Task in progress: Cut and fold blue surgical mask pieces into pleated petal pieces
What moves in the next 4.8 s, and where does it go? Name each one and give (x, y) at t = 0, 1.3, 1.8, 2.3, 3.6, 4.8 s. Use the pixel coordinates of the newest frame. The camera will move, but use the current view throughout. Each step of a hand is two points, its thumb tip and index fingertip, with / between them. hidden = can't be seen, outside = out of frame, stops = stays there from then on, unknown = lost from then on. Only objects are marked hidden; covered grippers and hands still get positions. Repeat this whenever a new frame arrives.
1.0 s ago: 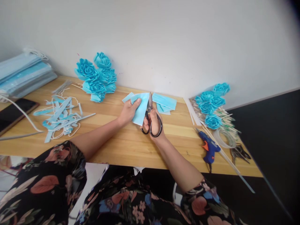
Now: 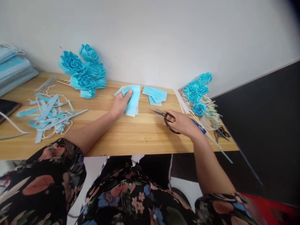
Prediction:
black-handled scissors: (168, 119) (175, 122) stops
right hand: (165, 121)/(163, 112) (151, 89)/(150, 89) (155, 87)/(154, 95) (157, 86)/(155, 93) (148, 90)/(148, 82) (154, 87)/(153, 94)

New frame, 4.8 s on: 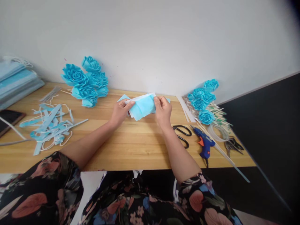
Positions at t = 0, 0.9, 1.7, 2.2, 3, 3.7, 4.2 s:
blue surgical mask piece: (143, 106) (140, 117) (143, 106) (142, 106) (139, 113) (141, 105) (142, 104)
left hand: (136, 101)/(132, 108) (142, 109)/(136, 115) (135, 101)/(131, 109) (133, 100)/(128, 109) (140, 106)/(138, 108) (133, 99)/(129, 104) (134, 101)/(132, 99)
right hand: (156, 97)/(155, 103) (146, 103)/(148, 110) (156, 98)/(156, 105) (156, 98)/(154, 103) (145, 104)/(145, 108) (154, 99)/(153, 104) (155, 99)/(152, 100)

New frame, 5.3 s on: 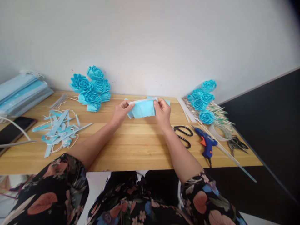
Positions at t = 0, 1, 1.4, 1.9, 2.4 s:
blue surgical mask piece: (143, 108) (145, 108) (144, 108) (134, 98) (126, 102)
left hand: (135, 103)/(132, 106) (137, 106)/(132, 110) (135, 105)/(131, 109) (124, 97)/(122, 102) (126, 98)/(125, 102)
right hand: (155, 101)/(153, 104) (159, 98)/(160, 109) (158, 99)/(159, 109) (155, 100)/(153, 98) (147, 104)/(142, 102)

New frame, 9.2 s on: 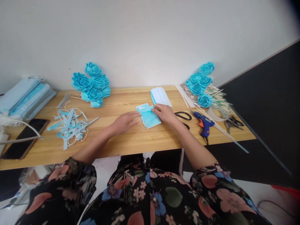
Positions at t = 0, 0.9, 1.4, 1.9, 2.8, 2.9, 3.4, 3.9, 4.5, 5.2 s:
blue surgical mask piece: (148, 114) (161, 97) (139, 102) (135, 101) (141, 103) (140, 103) (143, 104) (142, 103) (144, 104) (141, 109)
small stack of blue mask pieces: (151, 121) (152, 115) stops
left hand: (139, 121)/(142, 116) (146, 107)/(149, 106) (139, 100)/(141, 100) (134, 96)/(135, 98) (138, 99)/(139, 103) (138, 99)/(139, 103) (141, 102)/(142, 103) (140, 102)/(140, 103) (141, 102)/(140, 105) (142, 104)/(141, 105)
right hand: (153, 110)/(152, 112) (172, 92)/(169, 93) (145, 111)/(142, 113) (141, 100)/(140, 103) (145, 100)/(145, 95) (144, 99)/(144, 95) (146, 98)/(149, 103) (146, 97)/(149, 103) (146, 98)/(147, 102) (143, 102)/(144, 105)

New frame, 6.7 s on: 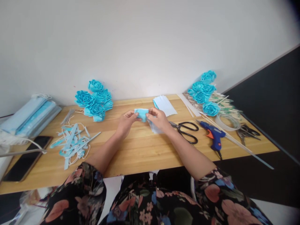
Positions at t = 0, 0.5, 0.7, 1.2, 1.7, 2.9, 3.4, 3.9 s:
blue surgical mask piece: (142, 114) (139, 112) (141, 112) (147, 118) (148, 117) (145, 123) (142, 116) (140, 114)
left hand: (139, 113)/(138, 115) (138, 113)/(137, 113) (139, 113)/(138, 114) (146, 118)/(144, 118) (145, 117)/(143, 119) (144, 118)/(143, 118) (140, 114)/(136, 116) (140, 113)/(136, 112)
right hand: (146, 115)/(148, 115) (146, 115)/(148, 116) (143, 117)/(144, 113) (147, 112)/(148, 114) (150, 109)/(150, 111) (144, 115)/(144, 116) (147, 116)/(145, 108) (147, 116)/(145, 107)

